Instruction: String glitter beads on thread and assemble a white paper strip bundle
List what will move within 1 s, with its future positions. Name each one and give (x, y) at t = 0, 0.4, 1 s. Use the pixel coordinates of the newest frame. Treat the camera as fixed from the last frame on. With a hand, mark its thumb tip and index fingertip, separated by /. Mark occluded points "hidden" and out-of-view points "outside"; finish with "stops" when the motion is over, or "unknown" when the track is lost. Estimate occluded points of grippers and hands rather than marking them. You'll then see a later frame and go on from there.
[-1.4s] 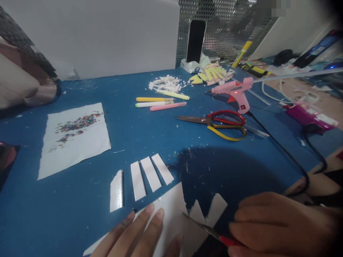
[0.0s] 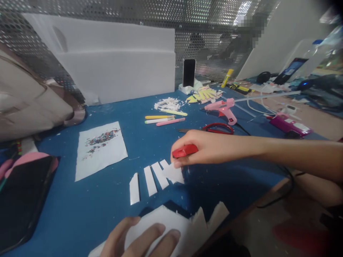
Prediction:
red-handled scissors: (185, 151) (133, 151) (151, 138)
small white triangular paper piece: (174, 173) (137, 170) (155, 149)
right hand: (172, 167)/(180, 168) (126, 170)/(138, 168) (154, 146)/(153, 147)

